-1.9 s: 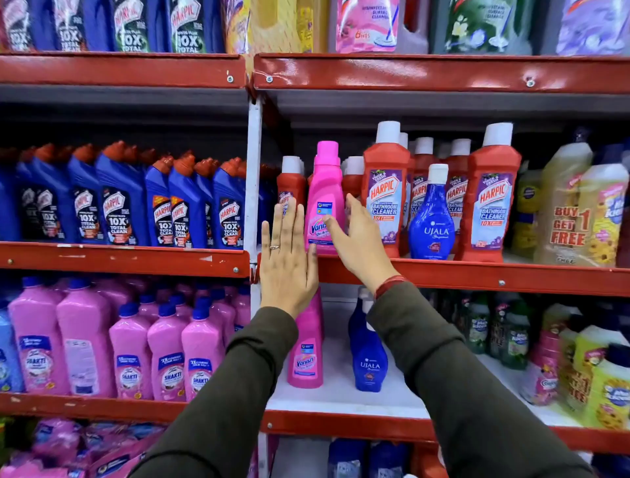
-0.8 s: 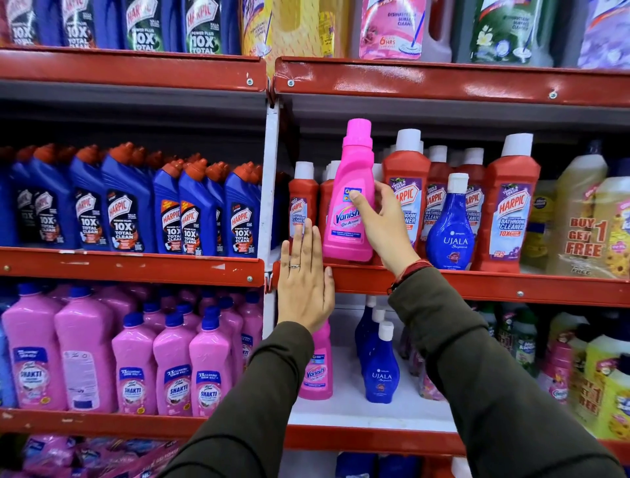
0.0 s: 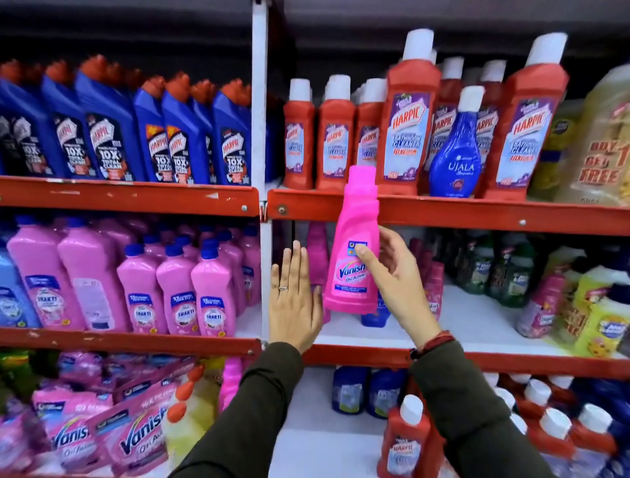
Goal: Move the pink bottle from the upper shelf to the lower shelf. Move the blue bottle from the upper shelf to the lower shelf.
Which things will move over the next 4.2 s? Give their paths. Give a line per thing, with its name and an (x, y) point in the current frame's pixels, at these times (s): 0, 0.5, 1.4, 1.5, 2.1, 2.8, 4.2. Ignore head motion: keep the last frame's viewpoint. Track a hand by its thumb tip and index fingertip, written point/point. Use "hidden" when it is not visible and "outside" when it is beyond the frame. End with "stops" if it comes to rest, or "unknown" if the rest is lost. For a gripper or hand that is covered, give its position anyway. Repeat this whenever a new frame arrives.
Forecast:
pink Vanish bottle: (355, 244) (333, 290) (315, 291) stops
blue Ujala bottle: (458, 150) (458, 150) (458, 150) (458, 150) (458, 150) (456, 151) (392, 291)
left hand: (314, 287)/(299, 250) (314, 336)/(302, 300) (317, 335)/(303, 299) (317, 335)/(304, 300) (368, 236)/(354, 194) (374, 205)/(363, 165) (360, 320)/(352, 280)
right hand: (359, 249)/(365, 230) (334, 301)/(343, 283) (316, 304)/(325, 287) (321, 305)/(330, 287) (420, 205)/(413, 206) (467, 162)/(466, 154) (402, 298)/(403, 281)

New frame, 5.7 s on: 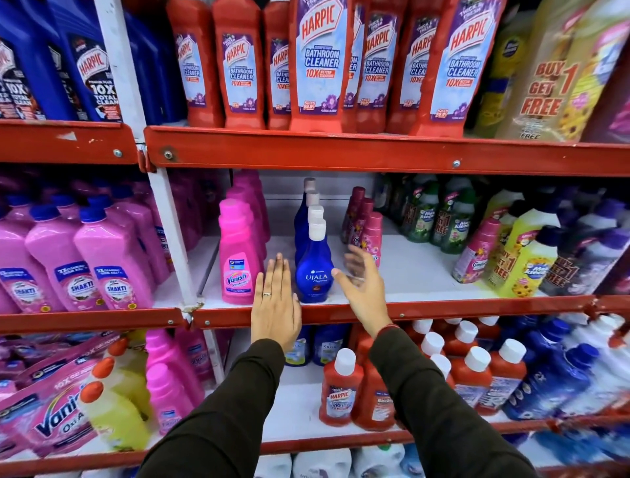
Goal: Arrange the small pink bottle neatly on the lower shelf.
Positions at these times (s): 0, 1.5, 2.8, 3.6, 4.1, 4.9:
small pink Comfort bottle: (475, 252) (444, 244) (371, 263) stops
left hand: (289, 296)/(278, 263) (289, 298)/(279, 264) (292, 295)/(280, 261) (370, 271)/(365, 266) (356, 267)/(355, 254) (302, 269)/(297, 260)
right hand: (335, 270)/(348, 247) (440, 239)/(459, 229) (366, 258)/(391, 242) (399, 264)/(378, 274) (422, 272)/(402, 263) (343, 268)/(329, 266)

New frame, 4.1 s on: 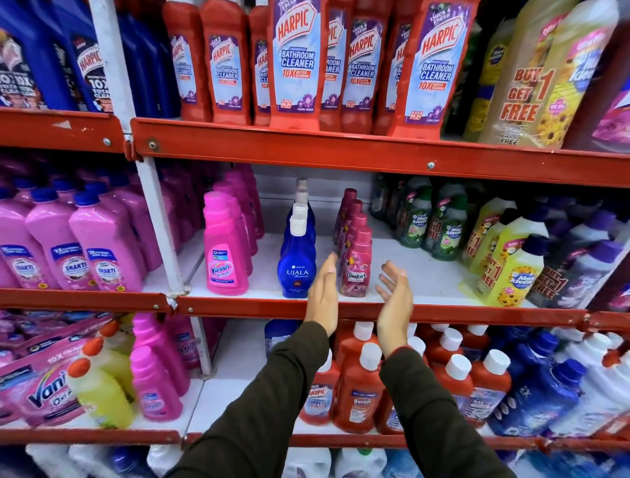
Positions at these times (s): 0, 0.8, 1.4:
left hand: (333, 264)/(335, 252) (283, 263)/(281, 256) (202, 260)/(201, 241)
right hand: (400, 273)/(382, 263) (321, 265)/(308, 262) (264, 270)/(254, 256)

